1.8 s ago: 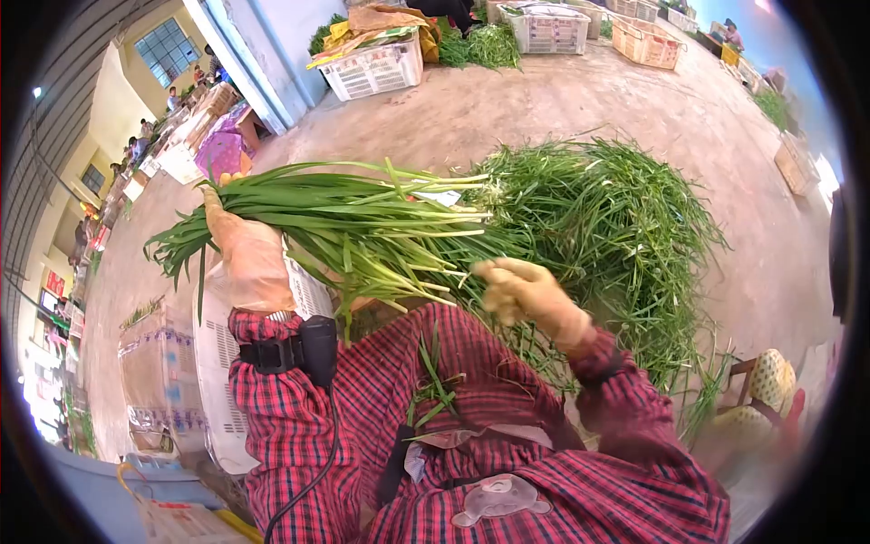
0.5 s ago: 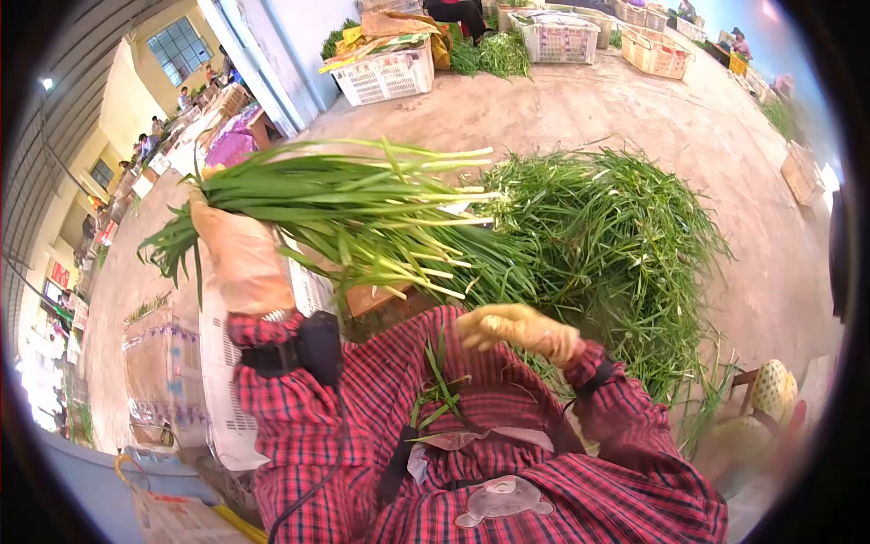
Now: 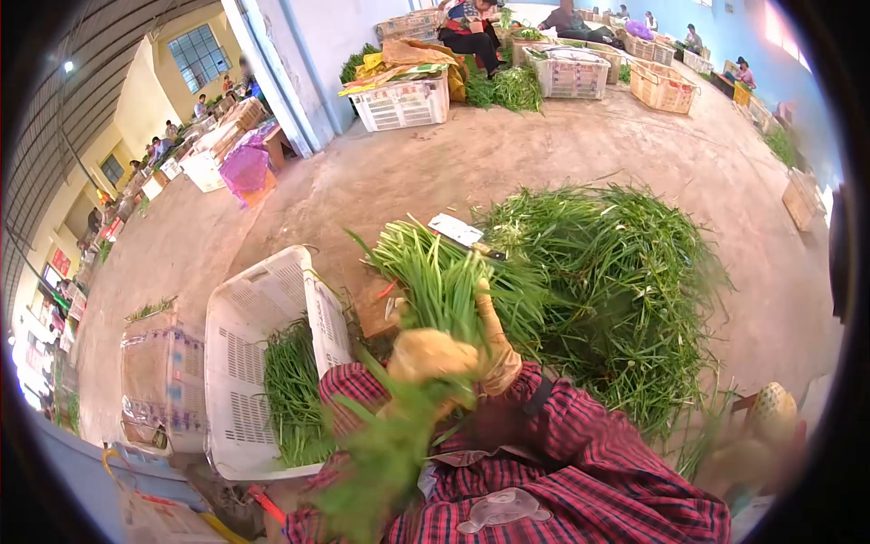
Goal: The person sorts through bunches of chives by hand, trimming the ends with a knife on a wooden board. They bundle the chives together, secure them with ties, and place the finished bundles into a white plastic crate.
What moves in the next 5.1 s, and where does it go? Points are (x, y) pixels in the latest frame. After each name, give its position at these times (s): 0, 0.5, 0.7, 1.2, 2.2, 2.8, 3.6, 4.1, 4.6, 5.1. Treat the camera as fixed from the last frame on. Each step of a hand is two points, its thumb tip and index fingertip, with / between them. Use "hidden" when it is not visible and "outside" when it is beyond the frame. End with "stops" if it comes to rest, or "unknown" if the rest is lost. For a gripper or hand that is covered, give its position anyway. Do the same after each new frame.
bunch of green chives: (432, 333) (464, 311) (448, 313) (395, 377) (405, 372) (397, 369) (379, 370) (379, 369) (398, 369) (397, 382)
left hand: (453, 369)/(459, 361) (328, 400)/(343, 386) (292, 351)/(325, 326) (323, 316)/(345, 294) (320, 315)/(325, 310) (313, 319)/(320, 312) (310, 327)/(325, 309) (317, 338)/(333, 311) (348, 343)/(347, 303) (342, 353)/(349, 321)
right hand: (487, 280)/(429, 281) (469, 299)/(436, 298) (457, 308)/(419, 315) (412, 383)/(399, 398) (556, 329)/(558, 325) (487, 416)/(481, 408) (377, 373)/(376, 359) (382, 346)/(385, 346) (420, 328)/(418, 329) (466, 205)/(455, 213)

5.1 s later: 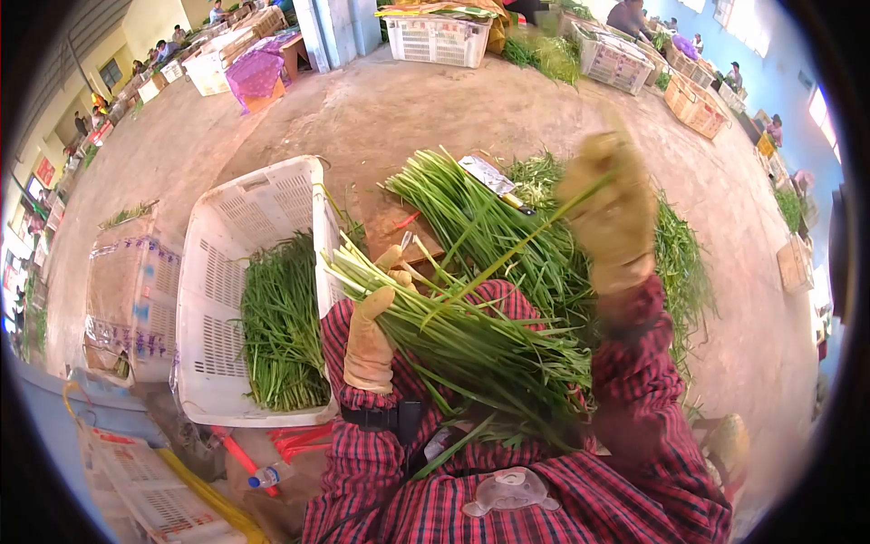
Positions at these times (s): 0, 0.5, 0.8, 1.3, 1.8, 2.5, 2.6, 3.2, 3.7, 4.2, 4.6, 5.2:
bunch of green chives: (449, 337) (444, 335) (443, 336) (446, 337) (417, 321) (464, 333) (466, 333) (492, 328) (369, 189) (456, 232) (476, 261) (518, 224)
left hand: (388, 292)/(394, 252) (386, 296)/(393, 254) (390, 293)/(394, 253) (396, 290)/(402, 272) (319, 253)/(329, 249) (460, 276)/(447, 240) (463, 272)/(451, 241) (464, 248)/(451, 218) (195, 192)/(203, 195) (296, 192)/(312, 199) (328, 239)/(344, 229) (462, 339)/(464, 322)
right hand: (616, 155)/(605, 160) (451, 282)/(439, 268) (442, 294)/(424, 286) (424, 277)/(416, 281) (600, 254)/(599, 254) (464, 243)/(450, 228) (489, 195)/(472, 189) (452, 248)/(436, 182) (597, 287)/(597, 263) (515, 321)/(510, 280) (475, 268)/(472, 241) (505, 246)/(480, 232)

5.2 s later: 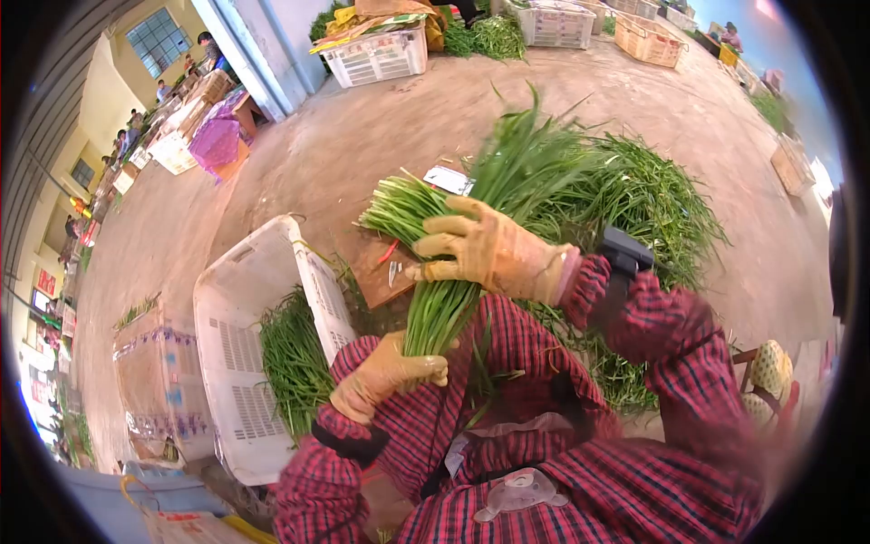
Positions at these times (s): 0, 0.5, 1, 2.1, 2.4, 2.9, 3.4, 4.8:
bunch of green chives: (469, 245) (410, 232) (411, 245) (418, 255) (425, 257) (442, 238) (452, 241) (465, 254)
left hand: (445, 367)/(449, 347) (441, 345)/(443, 336) (434, 349)/(439, 325) (453, 356)/(454, 338) (462, 349)/(462, 332) (477, 347)/(471, 342) (478, 351)/(474, 337) (477, 358)/(470, 340)
right hand: (458, 272)/(427, 269) (422, 282)/(418, 257) (471, 250)/(455, 234) (572, 242)/(549, 245) (528, 275)/(487, 286) (477, 333)/(474, 307) (437, 268)/(444, 237) (561, 144)/(555, 128)

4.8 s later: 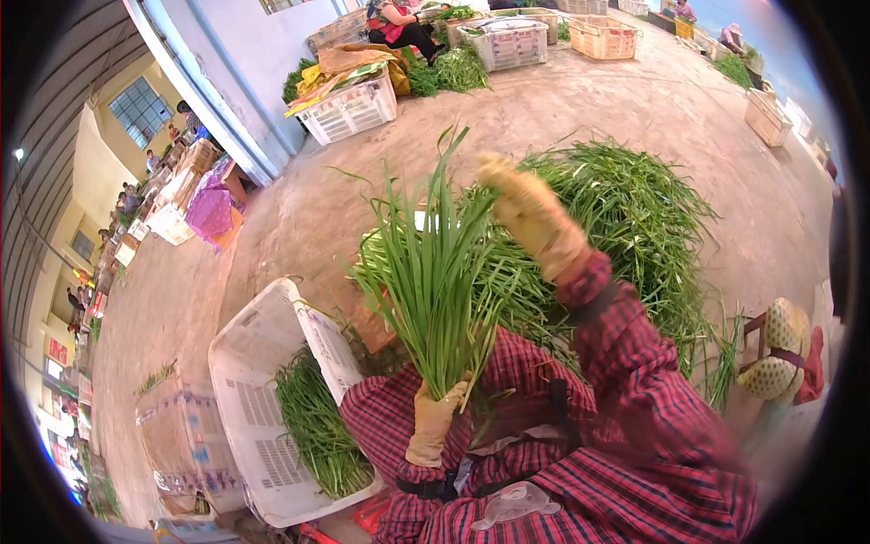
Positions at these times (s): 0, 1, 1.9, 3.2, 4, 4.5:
bunch of green chives: (438, 292) (463, 307) (464, 316) (463, 323) (467, 329) (465, 334)
left hand: (463, 383)/(456, 368) (482, 386)/(469, 366) (487, 383)/(470, 362) (490, 391)/(479, 364) (474, 377)/(485, 371) (477, 377)/(483, 368)
right hand: (490, 183)/(484, 168) (464, 345)/(471, 348) (469, 366)/(473, 363) (485, 358)/(487, 363) (504, 372)/(503, 371) (578, 347)/(576, 344)

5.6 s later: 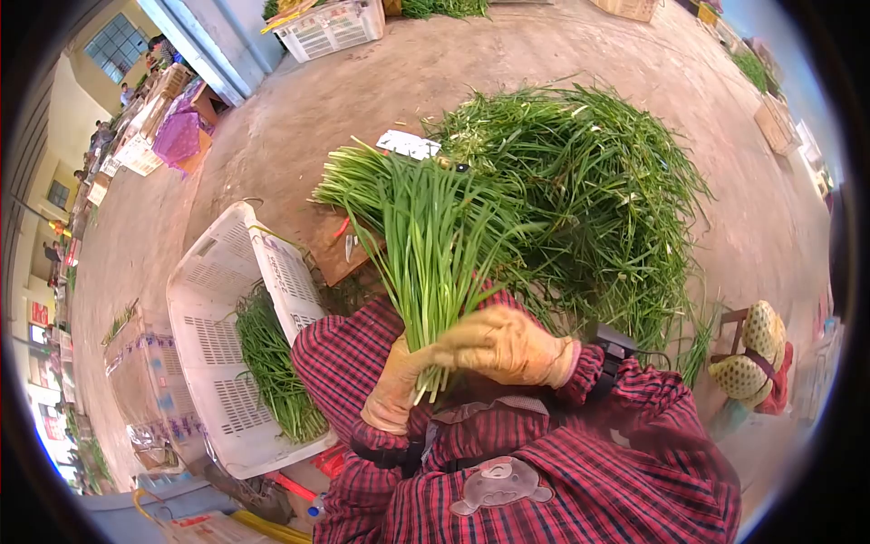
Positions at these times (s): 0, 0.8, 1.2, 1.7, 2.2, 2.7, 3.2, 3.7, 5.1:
bunch of green chives: (432, 272) (390, 342) (407, 353) (408, 363) (404, 354) (392, 348) (305, 274) (384, 321) (408, 273)
left hand: (445, 347)/(450, 323) (337, 312)/(330, 259) (351, 305)/(356, 272) (374, 312)/(378, 281) (325, 299)/(331, 270) (323, 301)/(319, 268) (173, 263)/(177, 229) (316, 277)/(346, 232) (293, 201)/(305, 193)
right hand: (474, 362)/(438, 357) (347, 344)/(365, 351) (286, 274)/(267, 234) (299, 307)/(286, 305) (346, 319)/(344, 279) (363, 330)/(367, 292) (564, 208)/(557, 185) (253, 223)/(234, 212) (416, 236)/(399, 207)

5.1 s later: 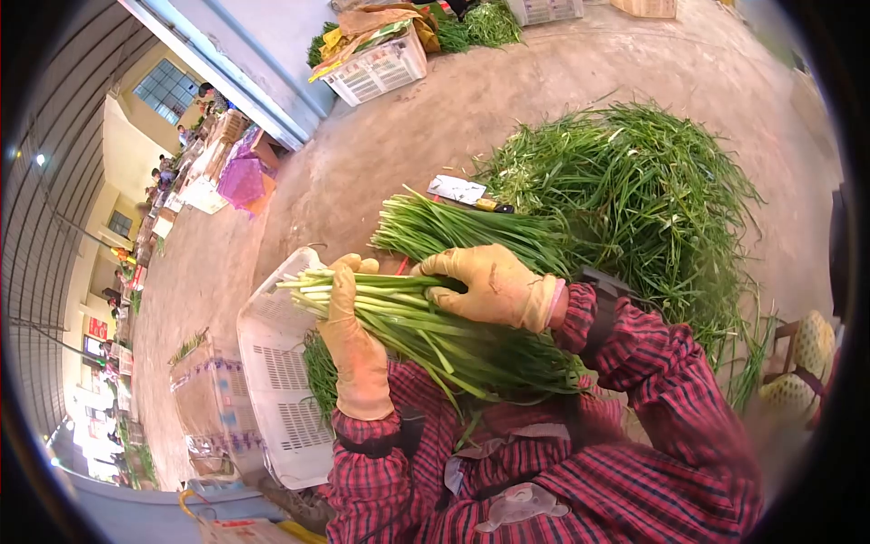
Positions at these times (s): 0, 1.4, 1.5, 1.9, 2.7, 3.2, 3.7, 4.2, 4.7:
bunch of green chives: (428, 324) (437, 272) (435, 273) (438, 290) (427, 285) (466, 317) (546, 304) (505, 234) (428, 226)
left hand: (334, 272)/(346, 262) (315, 280)/(320, 257) (321, 282)/(328, 257) (333, 289)/(340, 264) (296, 314)/(298, 295) (376, 308)/(388, 296) (298, 335)/(305, 322) (339, 290)/(347, 282) (367, 274)/(365, 269)
right hand: (434, 294)/(423, 268) (587, 237)/(567, 212) (558, 258)/(540, 237) (496, 342)/(468, 308) (562, 257)/(577, 213) (455, 342)/(437, 283) (538, 331)/(505, 313) (485, 236)/(482, 231) (407, 217)/(419, 195)

